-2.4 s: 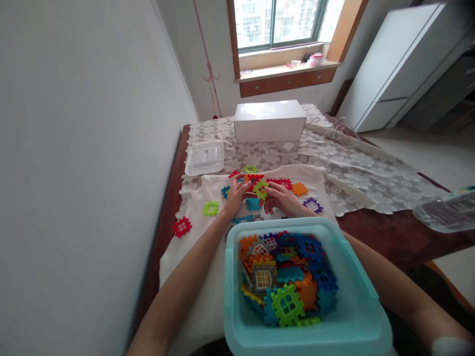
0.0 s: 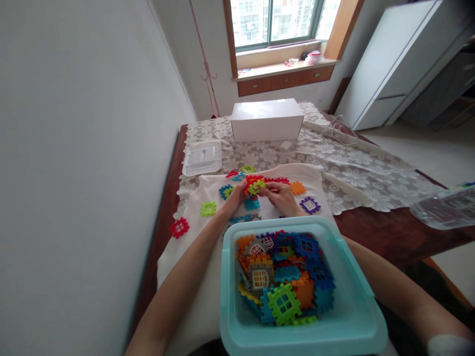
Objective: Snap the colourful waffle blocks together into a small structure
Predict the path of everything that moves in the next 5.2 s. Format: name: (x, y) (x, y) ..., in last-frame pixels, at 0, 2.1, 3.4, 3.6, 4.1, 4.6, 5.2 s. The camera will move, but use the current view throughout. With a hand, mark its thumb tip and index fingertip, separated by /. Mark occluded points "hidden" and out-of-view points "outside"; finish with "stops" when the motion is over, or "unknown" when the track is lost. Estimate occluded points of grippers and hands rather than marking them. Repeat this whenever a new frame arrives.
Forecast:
lime green window block: (257, 187) hidden (265, 189) (265, 189) (266, 190) stops
left hand: (248, 179)/(259, 185) (259, 195)/(257, 178) (263, 199)/(259, 181) stops

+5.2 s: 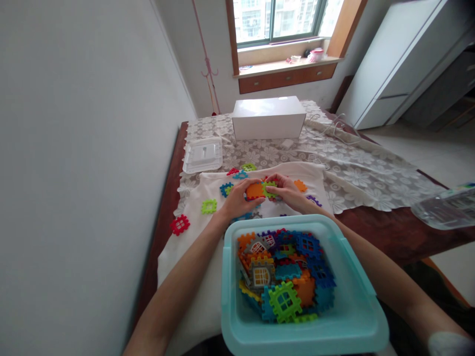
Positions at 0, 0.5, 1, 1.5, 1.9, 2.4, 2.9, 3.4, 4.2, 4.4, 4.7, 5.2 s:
left hand: (265, 200)/(262, 183) (263, 200)/(264, 183) (265, 202)/(263, 183) (265, 202)/(264, 183) (264, 201)/(257, 183) (265, 202)/(257, 184) (266, 201)/(260, 181) (267, 203)/(265, 181) (260, 192)/(266, 183) stops

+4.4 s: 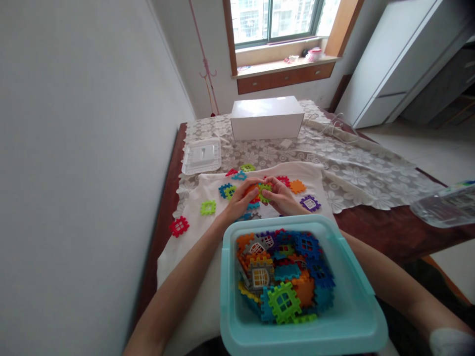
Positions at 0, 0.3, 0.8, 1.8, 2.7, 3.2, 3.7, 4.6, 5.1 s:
lime green window block: (264, 193) (263, 194) (262, 194) (262, 184) (257, 187) (254, 194) (257, 189) (262, 182) (265, 185)
left hand: (259, 190)/(264, 184) (260, 191)/(264, 186) (261, 191)/(266, 186) (258, 190)/(258, 178) (251, 182)/(257, 182) (248, 188)/(257, 188) (250, 185)/(255, 188) (254, 183)/(252, 186) (255, 182)/(253, 186)
right hand: (262, 191)/(264, 188) (260, 192)/(263, 189) (260, 193)/(261, 188) (263, 183)/(261, 181) (260, 195)/(258, 189) (254, 205)/(263, 196) (259, 201)/(256, 190) (268, 181)/(272, 193) (260, 188)/(263, 187)

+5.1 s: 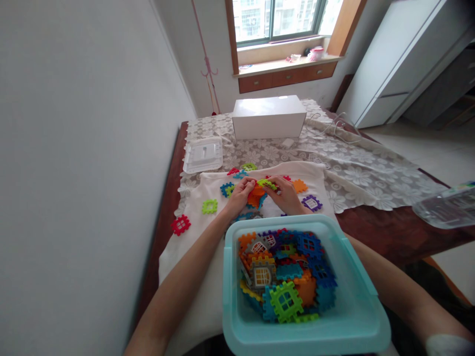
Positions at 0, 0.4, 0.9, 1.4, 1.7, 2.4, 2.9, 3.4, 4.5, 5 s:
red, orange and teal block assembly: (256, 195) (257, 194) (256, 193) (256, 193) (256, 194) (256, 193) (258, 194) (256, 192) (238, 175) (245, 177)
lime green window block: (267, 184) (269, 182) (273, 178) (271, 181) (268, 184) (269, 183) (270, 181) (276, 174) (270, 204) (270, 204)
left hand: (257, 182)/(255, 185) (258, 182)/(256, 185) (257, 181)/(253, 186) (257, 183)/(254, 185) (257, 184)/(254, 186) (257, 181)/(256, 184) (260, 182)/(258, 185) (254, 179)/(255, 183) (230, 170)/(235, 169) (238, 169)/(249, 172)
right hand: (262, 187)/(265, 186) (263, 184)/(266, 187) (268, 181)/(273, 187) (266, 183)/(269, 185) (263, 187)/(264, 188) (263, 184)/(264, 180) (265, 184)/(270, 188) (274, 173)/(277, 171) (279, 185)/(273, 175) (280, 177)/(278, 171)

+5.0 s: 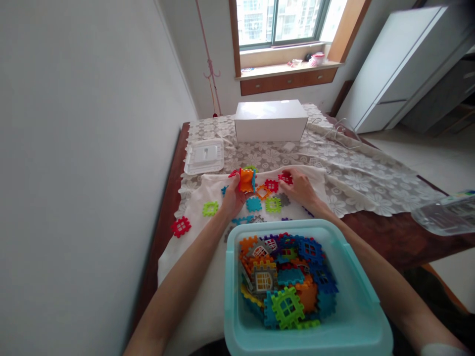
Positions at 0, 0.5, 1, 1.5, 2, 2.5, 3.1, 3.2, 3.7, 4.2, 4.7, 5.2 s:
red, orange and teal block assembly: (246, 180) (250, 183) (251, 185) (252, 188) (258, 191) (260, 190) (259, 192) (259, 192) (256, 193) (255, 193) (261, 185) (251, 184)
grey waffle block: (284, 200) (284, 200) (283, 199) (279, 190) (267, 189) (271, 186) (270, 189) (274, 187) (269, 191) (267, 192) (273, 184) (255, 193)
red waffle block: (286, 178) (285, 178) (280, 186) stops
left hand: (240, 172)/(250, 175) (247, 176)/(249, 176) (247, 180)/(248, 176) (253, 183)/(252, 177) (270, 203)/(263, 185) (270, 202)/(259, 183) (265, 195)/(258, 182) (264, 194)/(257, 183) (265, 193)/(256, 183) (266, 195)/(256, 186) (264, 190)/(256, 179) (247, 179)/(242, 174)
right hand: (281, 181)/(280, 175) (287, 168)/(283, 176) (280, 198)/(275, 196) (275, 187)/(275, 184) (269, 188)/(273, 182) (274, 183)/(274, 175) (274, 185)/(274, 178) (276, 183)/(277, 176) (269, 188)/(272, 181) (266, 190)/(269, 184) (275, 182)/(280, 178) (270, 184)/(266, 193)

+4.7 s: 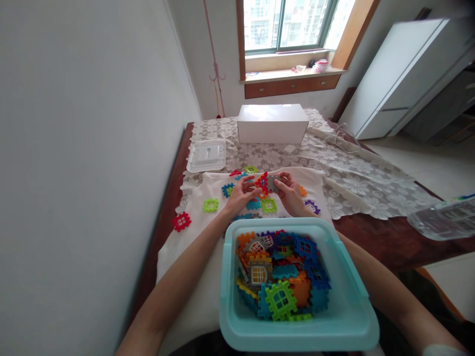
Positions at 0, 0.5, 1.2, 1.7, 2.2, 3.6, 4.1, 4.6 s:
red, orange and teal block assembly: (260, 184) (251, 182) (241, 180) (244, 181) (253, 185) (259, 190) (259, 190) (257, 186)
grey waffle block: (272, 183) (254, 191) hidden hidden (258, 193) (267, 197) (267, 197) (266, 191)
teal waffle block: (253, 205) (253, 205) (255, 204) (263, 193) (268, 184) (270, 186) (270, 186) (268, 181)
left hand: (263, 189)/(256, 178) (247, 177)/(243, 173) (236, 175)/(245, 172) (235, 172)/(244, 172) (247, 177)/(255, 173) (257, 190)/(259, 181) (258, 190)/(259, 181) (258, 187)/(255, 176)
right hand: (274, 181)/(279, 178) (270, 183)/(266, 191) (256, 209)/(251, 201) (260, 194)/(259, 189) (263, 187)/(265, 179) (264, 188)/(265, 183) stops

